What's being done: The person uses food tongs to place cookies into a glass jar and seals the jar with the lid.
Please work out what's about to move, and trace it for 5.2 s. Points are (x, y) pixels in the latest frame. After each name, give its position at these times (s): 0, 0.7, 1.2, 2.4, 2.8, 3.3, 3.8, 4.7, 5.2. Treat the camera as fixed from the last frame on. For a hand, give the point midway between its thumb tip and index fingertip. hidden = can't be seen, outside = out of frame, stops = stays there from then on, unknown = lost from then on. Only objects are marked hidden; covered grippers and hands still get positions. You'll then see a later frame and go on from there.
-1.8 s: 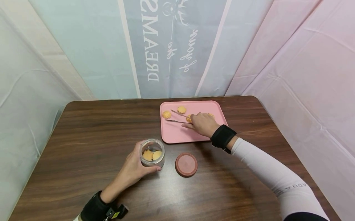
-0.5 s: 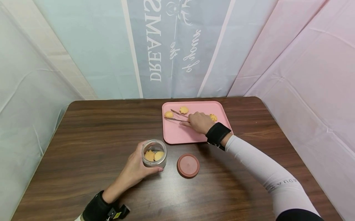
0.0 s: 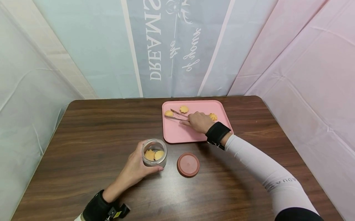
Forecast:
metal food tongs: (181, 117) (181, 117) (182, 117) (183, 119) (185, 121) (186, 124) (185, 127) (183, 133) (182, 137)
round swirled butter cookie: (169, 114) (170, 114) (171, 114) (171, 115) (172, 118) (173, 121) (172, 124) (166, 129) (163, 133)
right hand: (189, 125) (189, 125) (192, 125) (194, 128) (194, 130) (196, 133) (197, 136) (197, 143) (196, 147)

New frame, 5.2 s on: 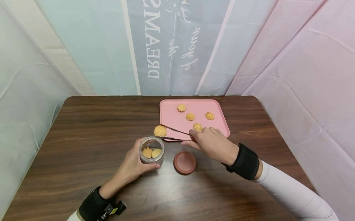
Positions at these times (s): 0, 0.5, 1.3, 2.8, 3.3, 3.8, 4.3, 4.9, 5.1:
metal food tongs: (179, 135) (174, 147) (173, 151) (178, 137) (182, 132) (186, 126) (188, 123) (192, 120) (192, 120)
round swirled butter cookie: (160, 131) (153, 144) (154, 150) (156, 153) stops
right hand: (193, 146) (189, 155) (189, 159) (192, 149) (195, 144) (199, 137) (201, 133) (204, 130) (204, 130)

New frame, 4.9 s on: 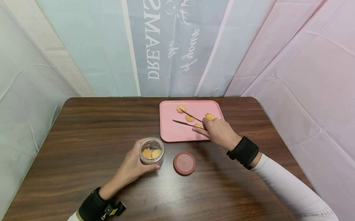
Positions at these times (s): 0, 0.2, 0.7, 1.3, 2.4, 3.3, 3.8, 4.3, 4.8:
right hand: (204, 131) (203, 130) (205, 129) (204, 127) (204, 125) (202, 123) stops

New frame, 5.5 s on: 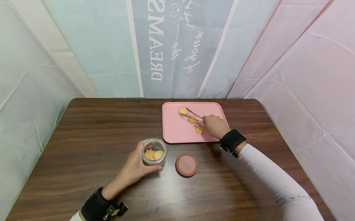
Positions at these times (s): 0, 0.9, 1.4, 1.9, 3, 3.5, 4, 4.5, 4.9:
metal food tongs: (195, 117) (194, 117) (193, 118) (193, 119) (190, 119) (187, 123) (185, 126) (185, 130) (182, 135)
pale flower-shaped cookie: (184, 111) (182, 111) (181, 113) (181, 113) (178, 114) (173, 116) (171, 119) (170, 125) (165, 129)
right hand: (204, 125) (204, 126) (203, 128) (203, 129) (201, 130) (199, 132) (198, 136) (199, 141) (197, 146)

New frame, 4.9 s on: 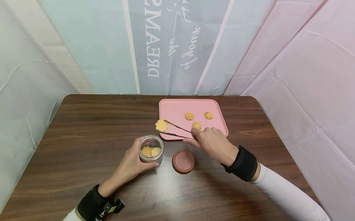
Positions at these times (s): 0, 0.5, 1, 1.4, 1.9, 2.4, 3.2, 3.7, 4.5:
metal food tongs: (179, 131) (175, 142) (172, 150) (172, 151) (172, 151) (176, 146) (188, 136) (194, 134) (201, 134)
pale flower-shaped cookie: (161, 126) (156, 136) (152, 145) (152, 146) (153, 150) stops
right hand: (194, 143) (192, 154) (187, 159) (187, 159) (186, 159) (190, 156) (202, 149) (207, 148) (213, 147)

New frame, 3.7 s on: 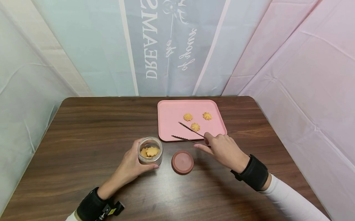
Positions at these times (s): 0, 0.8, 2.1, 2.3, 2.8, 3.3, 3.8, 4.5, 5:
metal food tongs: (192, 134) (199, 134) (208, 132) stops
right hand: (205, 148) (211, 147) (220, 143) (220, 143) (218, 142) stops

